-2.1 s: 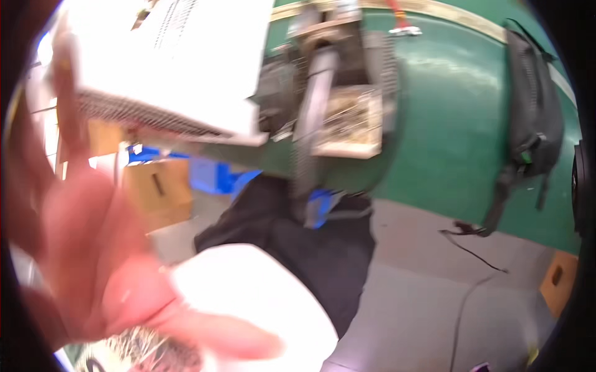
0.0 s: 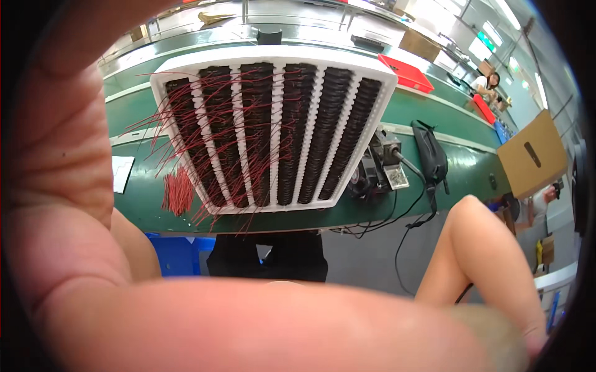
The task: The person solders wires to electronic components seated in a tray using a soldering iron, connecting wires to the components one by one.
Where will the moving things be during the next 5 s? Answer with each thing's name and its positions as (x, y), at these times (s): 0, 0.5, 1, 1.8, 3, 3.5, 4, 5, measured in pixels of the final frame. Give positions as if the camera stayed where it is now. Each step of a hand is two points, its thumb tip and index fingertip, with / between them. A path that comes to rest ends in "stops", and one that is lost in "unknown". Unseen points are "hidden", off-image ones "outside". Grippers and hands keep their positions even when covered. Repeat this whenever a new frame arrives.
black soldering iron: (404, 161) (404, 161) (404, 161) (351, 175) (375, 231) (299, 249) (323, 247) (382, 243)
thin red wire: hidden hidden hidden (137, 195) (111, 213) (246, 272) (262, 294) (210, 188)
left hand: (79, 240)/(69, 217) (71, 231)/(68, 201) (141, 202)/(136, 205) (135, 202)/(135, 201) (108, 228)/(111, 223) (252, 286)/(256, 278) (265, 294)/(262, 288) (261, 186)/(259, 177)

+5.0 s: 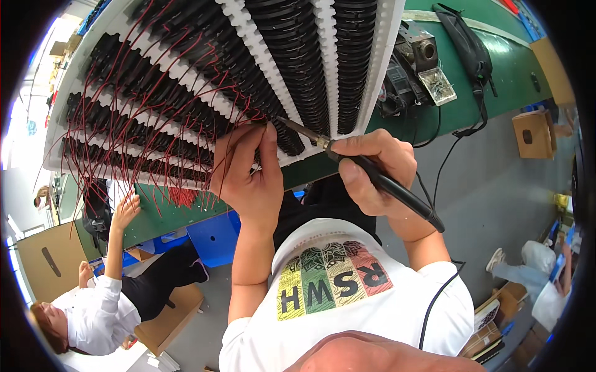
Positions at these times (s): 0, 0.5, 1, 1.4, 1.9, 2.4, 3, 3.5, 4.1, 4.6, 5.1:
black soldering iron: (356, 162) (369, 161) (456, 203) (470, 228) (465, 221) (474, 222) (501, 230) (506, 234) (518, 240) (507, 290) (500, 292)
thin red wire: (233, 147) (237, 152) (289, 187) (314, 210) (317, 202) (325, 209) (343, 223) hidden hidden hidden hidden
thin red wire: hidden hidden hidden hidden hidden hidden hidden hidden (180, 218) (394, 329) (447, 311)
left hand: (267, 133)/(264, 127) (278, 134)/(278, 130) (340, 163)/(340, 160) (364, 186)/(365, 186) (363, 185)/(364, 181) (376, 190)/(374, 184) (396, 198)/(392, 196) (280, 298)/(269, 302) (182, 224)/(180, 227) (389, 325)/(393, 331) (430, 306)/(434, 308)
right hand: (344, 168)/(340, 151) (357, 170)/(352, 148) (453, 205)/(451, 186) (465, 237)/(472, 215) (455, 228)/(456, 208) (462, 227)/(462, 209) (494, 233)/(497, 219) (502, 241)/(515, 230) (518, 253)/(528, 240) (462, 324)/(491, 318) (455, 321)/(496, 304)

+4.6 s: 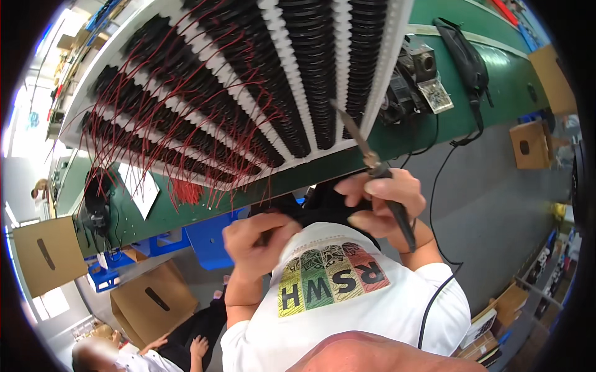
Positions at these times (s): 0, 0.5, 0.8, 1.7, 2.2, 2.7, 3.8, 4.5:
black soldering iron: (381, 174) (374, 177) (372, 177) (366, 178) (359, 171) (366, 172) (375, 172) (376, 175)
thin red wire: (289, 222) (330, 202) (330, 203) (241, 150) (241, 148) (241, 147) (240, 149) (253, 158)
left hand: (286, 220)/(284, 219) (328, 214)/(328, 211) (333, 208)/(327, 206) (275, 143)/(277, 142) (275, 141)/(276, 139) (274, 139)/(276, 136) (275, 142)/(276, 138) (277, 143)/(275, 139)
right hand: (346, 216)/(358, 191) (336, 210)/(357, 175) (336, 216)/(358, 179) (347, 177)/(349, 162) (339, 169)/(337, 155) (350, 173)/(347, 159) (359, 177)/(358, 162) (361, 179)/(362, 162)

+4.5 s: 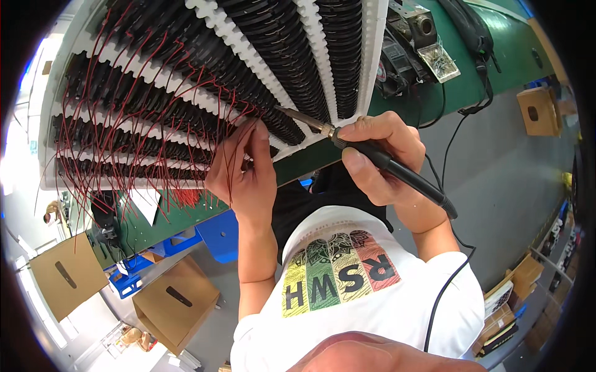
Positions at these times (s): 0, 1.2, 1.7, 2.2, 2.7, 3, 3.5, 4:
black soldering iron: (363, 150) (354, 150) (371, 147) (412, 137) (415, 138) (415, 147) (417, 164) (374, 166)
thin red wire: (234, 147) (224, 148) (214, 149) hidden hidden hidden hidden hidden
thin red wire: hidden hidden hidden hidden (176, 183) (164, 193) (157, 198) (320, 196)
left hand: (256, 128)/(254, 124) (261, 128)/(258, 124) (268, 135)/(257, 126) (170, 191)/(163, 192) (175, 183)/(173, 187) (167, 193)/(166, 196) (161, 202)/(161, 205) (320, 214)/(317, 212)
right hand: (348, 156)/(346, 137) (334, 155)/(327, 137) (354, 153)/(350, 134) (413, 149)/(416, 128) (418, 150)/(423, 130) (417, 156)/(422, 136) (409, 172)/(419, 155) (340, 204)/(352, 178)

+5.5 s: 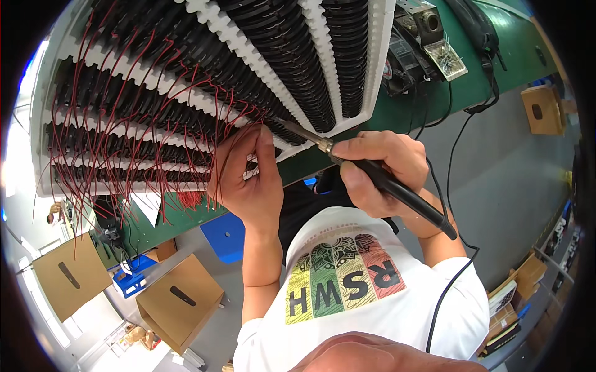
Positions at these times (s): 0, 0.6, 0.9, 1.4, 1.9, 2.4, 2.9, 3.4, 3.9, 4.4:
black soldering iron: (360, 166) (349, 161) (368, 154) (366, 158) (352, 156) (343, 163) (361, 163) (353, 156) (365, 158) (361, 155)
thin red wire: (228, 152) (228, 153) (229, 153) (227, 155) (305, 196) (311, 188) (239, 154) stops
left hand: (264, 136)/(262, 132) (265, 134)/(263, 129) (264, 133)/(262, 128) (268, 136)/(264, 134) (292, 175)/(288, 170) (302, 183)/(302, 178) (260, 130)/(256, 128) (264, 130)/(259, 126) stops
right hand: (348, 170)/(340, 147) (327, 160)/(320, 145) (352, 160)/(346, 142) (349, 163)/(343, 143) (337, 176)/(346, 142) (328, 175)/(343, 147) (349, 172)/(342, 148) (341, 165)/(331, 142) (347, 167)/(339, 148) (347, 165)/(339, 143)

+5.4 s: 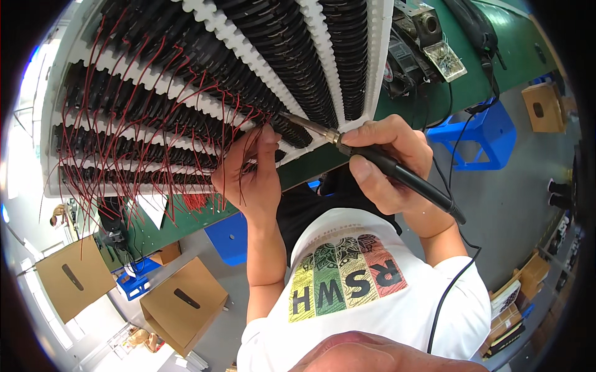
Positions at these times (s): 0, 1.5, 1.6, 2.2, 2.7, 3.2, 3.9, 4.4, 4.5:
right hand: (353, 166)/(349, 143) (341, 161)/(337, 143) (342, 159)/(338, 141) (353, 159)/(349, 141) (344, 157)/(338, 138) (360, 160)/(354, 139) (347, 160)/(340, 141) (344, 159)/(337, 140) (350, 160)/(343, 141)

